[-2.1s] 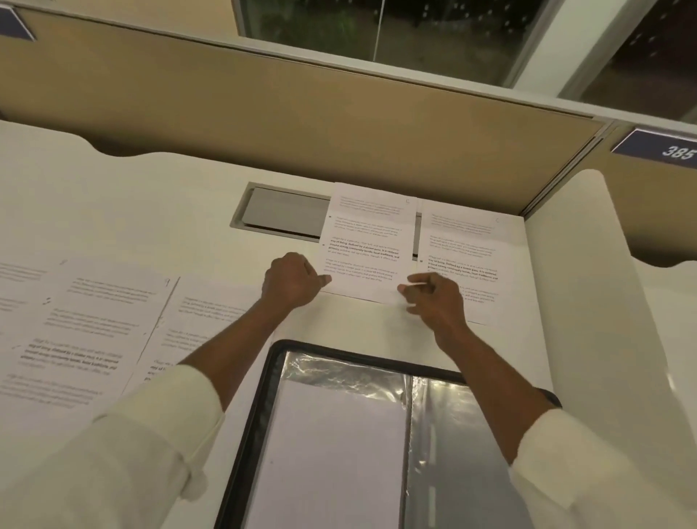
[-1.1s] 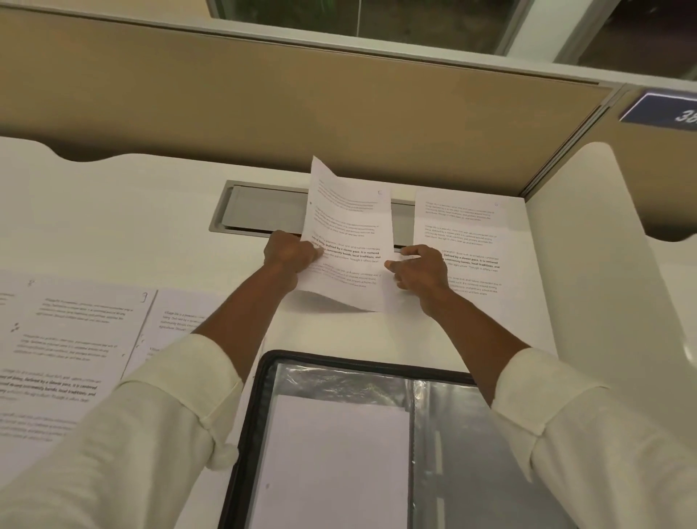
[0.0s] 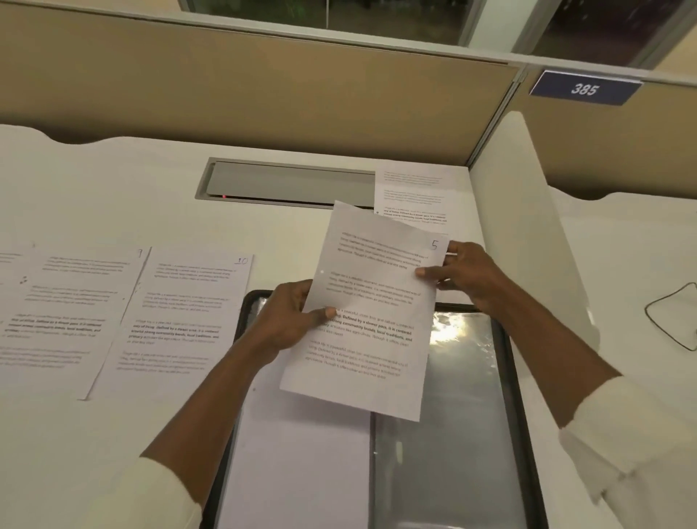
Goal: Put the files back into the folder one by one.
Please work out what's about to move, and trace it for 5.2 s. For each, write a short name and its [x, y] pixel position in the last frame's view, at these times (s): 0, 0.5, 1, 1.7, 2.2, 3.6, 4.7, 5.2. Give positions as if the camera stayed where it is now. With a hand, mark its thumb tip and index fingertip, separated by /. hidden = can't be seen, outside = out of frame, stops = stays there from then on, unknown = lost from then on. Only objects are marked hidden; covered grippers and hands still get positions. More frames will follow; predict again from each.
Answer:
printed sheet numbered 5: [368, 311] [426, 337] [458, 258] [466, 232] [471, 217] [417, 249] [411, 258] [414, 258]
left hand: [338, 309]/[338, 289] [398, 339]/[392, 313] [425, 374]/[413, 376] [494, 354]/[452, 341] [477, 332]/[469, 364] [489, 332]/[449, 349] [469, 353]/[414, 328] [415, 301]/[402, 304]
right hand: [417, 277]/[421, 254] [450, 286]/[433, 268] [477, 230]/[474, 215] [483, 201]/[485, 189] [490, 183]/[479, 176] [412, 212]/[404, 202] [425, 232]/[425, 221] [430, 243]/[437, 244]

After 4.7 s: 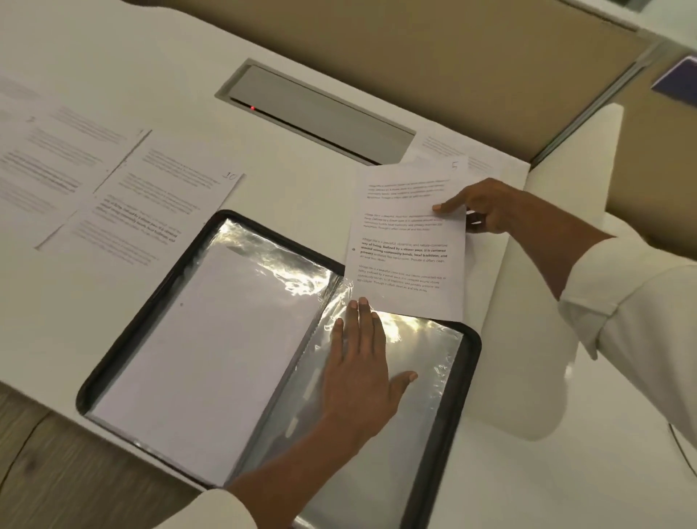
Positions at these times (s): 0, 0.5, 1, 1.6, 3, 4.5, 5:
printed sheet numbered 5: [407, 240] [413, 242] [415, 235] [397, 223] [409, 228] [417, 240] [406, 287]
left hand: [414, 366]/[371, 314] [379, 285]/[365, 283] [375, 225]/[355, 213] [357, 230]/[362, 214] [365, 220]/[373, 210] [375, 227]/[381, 217] [382, 235]/[370, 228]
right hand: [433, 216]/[442, 205] [436, 232]/[447, 237] [445, 241]/[449, 236] [438, 253]/[449, 250] [442, 304]/[453, 304] [438, 292]/[459, 290] [444, 298]/[458, 294]

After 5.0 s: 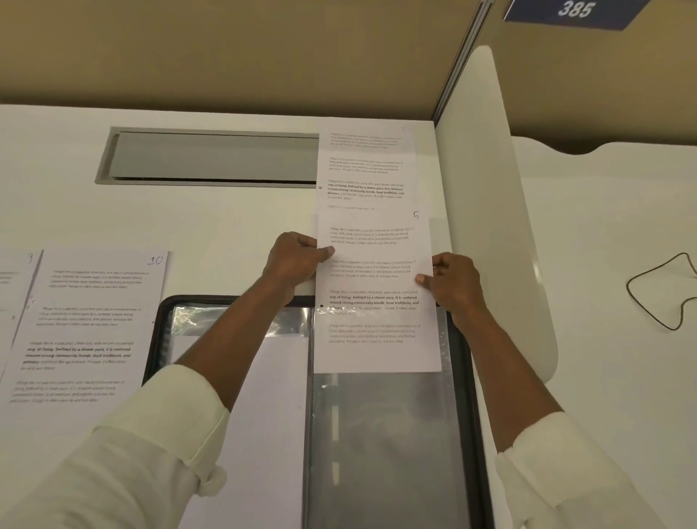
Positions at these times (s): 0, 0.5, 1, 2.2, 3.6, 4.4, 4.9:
printed sheet numbered 5: [376, 288] [379, 326] [378, 362] [375, 386] [378, 415] [370, 420] [380, 420]
left hand: [332, 252]/[318, 249] [336, 267]/[319, 260] [325, 303]/[321, 281] [316, 380]/[282, 339] [330, 428]/[282, 387] [332, 429]/[284, 386] [361, 433]/[316, 396]
right hand: [413, 281]/[423, 272] [412, 267]/[427, 249] [405, 272]/[403, 253] [334, 339]/[340, 301] [354, 346]/[347, 305] [389, 352]/[411, 307] [409, 441]/[408, 411]

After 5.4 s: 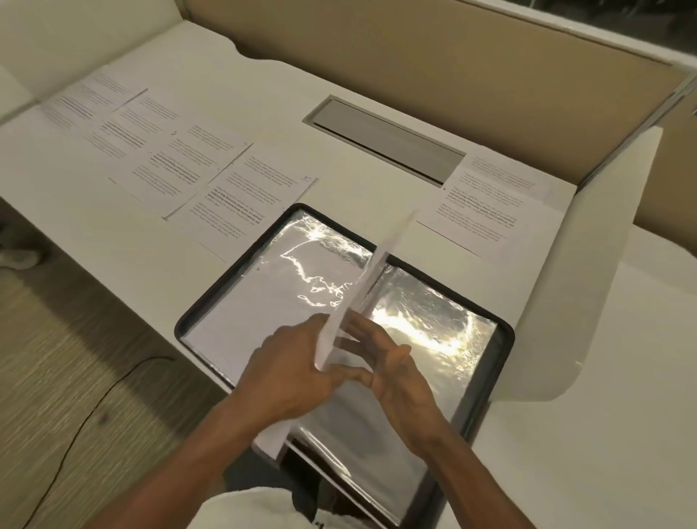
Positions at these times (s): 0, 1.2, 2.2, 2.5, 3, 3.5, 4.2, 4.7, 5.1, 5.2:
printed sheet numbered 5: [343, 316] [282, 327] [266, 315] stops
printed sheet numbered 6: [484, 202] [484, 202] [484, 202] [484, 203] [469, 208] [424, 231] [386, 304] [428, 312] [483, 248] [491, 238]
left hand: [360, 368]/[345, 328] [250, 289]/[228, 273] [445, 188]/[422, 192] [467, 186]/[453, 188] [451, 206]/[444, 197] [401, 221]/[405, 215] [371, 268]/[380, 255] [408, 281]/[407, 272] [394, 319]/[384, 307] [416, 337]/[399, 319]
right hand: [378, 336]/[349, 318] [303, 333]/[312, 319] [486, 218]/[519, 233] [486, 226]/[511, 239] [477, 235]/[502, 244] [442, 249]/[456, 253] [449, 264]/[466, 246] [460, 274]/[470, 255] [514, 227]/[522, 208] [522, 218]/[536, 200]

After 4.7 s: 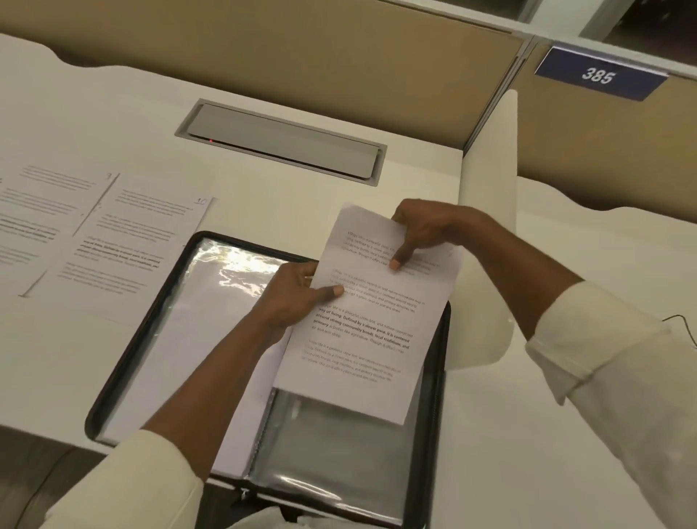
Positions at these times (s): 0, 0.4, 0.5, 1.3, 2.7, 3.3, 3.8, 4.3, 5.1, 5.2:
printed sheet numbered 6: [370, 311] [402, 232] [407, 220] [431, 197] [384, 230] [373, 233] [372, 238] [376, 239] [381, 233] [382, 233]
left hand: [344, 291]/[340, 281] [340, 330]/[327, 321] [366, 340]/[344, 327] [405, 330]/[407, 331] [430, 320]/[400, 339] [408, 339]/[356, 296] [409, 341]/[357, 300] [401, 340]/[358, 300] [337, 228]/[318, 225] [342, 219]/[320, 218]
right hand: [390, 268]/[393, 245] [424, 208]/[426, 188] [429, 198]/[436, 178] [449, 167]/[447, 154] [391, 194]/[382, 186] [373, 198]/[369, 189] [392, 194]/[393, 184] [398, 232]/[410, 222] [405, 247]/[415, 245] [406, 247]/[414, 243]

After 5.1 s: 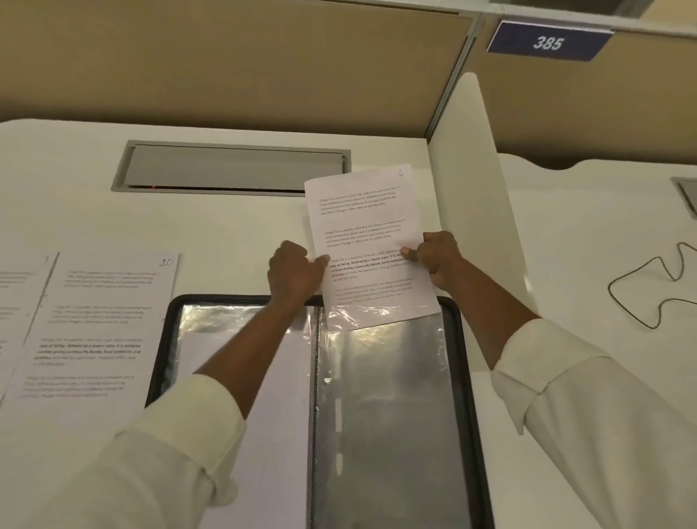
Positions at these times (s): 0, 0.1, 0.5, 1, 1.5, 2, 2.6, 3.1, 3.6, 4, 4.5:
printed sheet numbered 6: [370, 247] [371, 246] [378, 265] [382, 315] [386, 345] [390, 371] [389, 380] [385, 391] [392, 408] [390, 419] [397, 429]
left hand: [327, 256]/[304, 256] [330, 246]/[305, 248] [333, 266]/[322, 260] [347, 255]/[327, 249] [346, 275]/[327, 264] [329, 300]/[336, 286] [334, 320]/[333, 293] [344, 346]/[317, 310] [392, 427]/[322, 375] [411, 472]/[341, 419] [426, 490]/[346, 431]
right hand: [398, 256]/[406, 250] [399, 256]/[405, 250] [406, 258]/[413, 253] [409, 281]/[423, 275] [406, 269]/[413, 254] [409, 279]/[394, 272] [360, 321]/[357, 291] [354, 330]/[352, 297] [348, 336]/[352, 310] [353, 333]/[356, 321] [360, 338]/[358, 326]

